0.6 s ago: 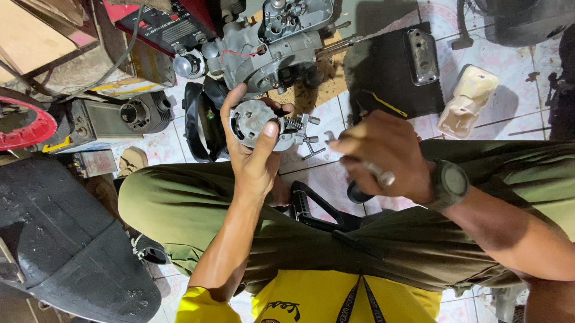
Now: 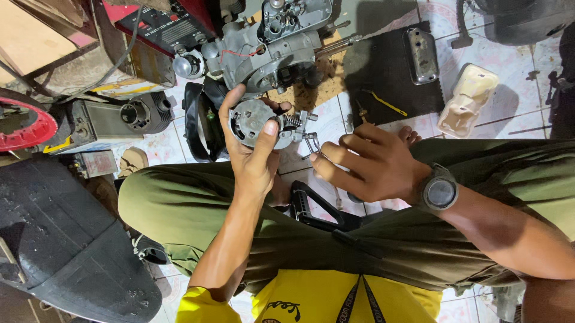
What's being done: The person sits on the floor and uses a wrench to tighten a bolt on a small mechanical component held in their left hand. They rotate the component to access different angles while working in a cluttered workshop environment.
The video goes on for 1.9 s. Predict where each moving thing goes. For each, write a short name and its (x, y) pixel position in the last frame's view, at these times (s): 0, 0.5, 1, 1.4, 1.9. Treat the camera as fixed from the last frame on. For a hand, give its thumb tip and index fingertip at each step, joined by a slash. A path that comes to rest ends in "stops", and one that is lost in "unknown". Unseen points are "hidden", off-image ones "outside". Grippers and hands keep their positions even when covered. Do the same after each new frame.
silver combination wrench: (334, 174) (347, 121) (348, 159) (331, 167) (346, 115)
right hand: (324, 164)/(315, 161) (339, 126)/(333, 127) (338, 167)/(327, 152) (325, 171)/(319, 161) (347, 105)/(331, 124)

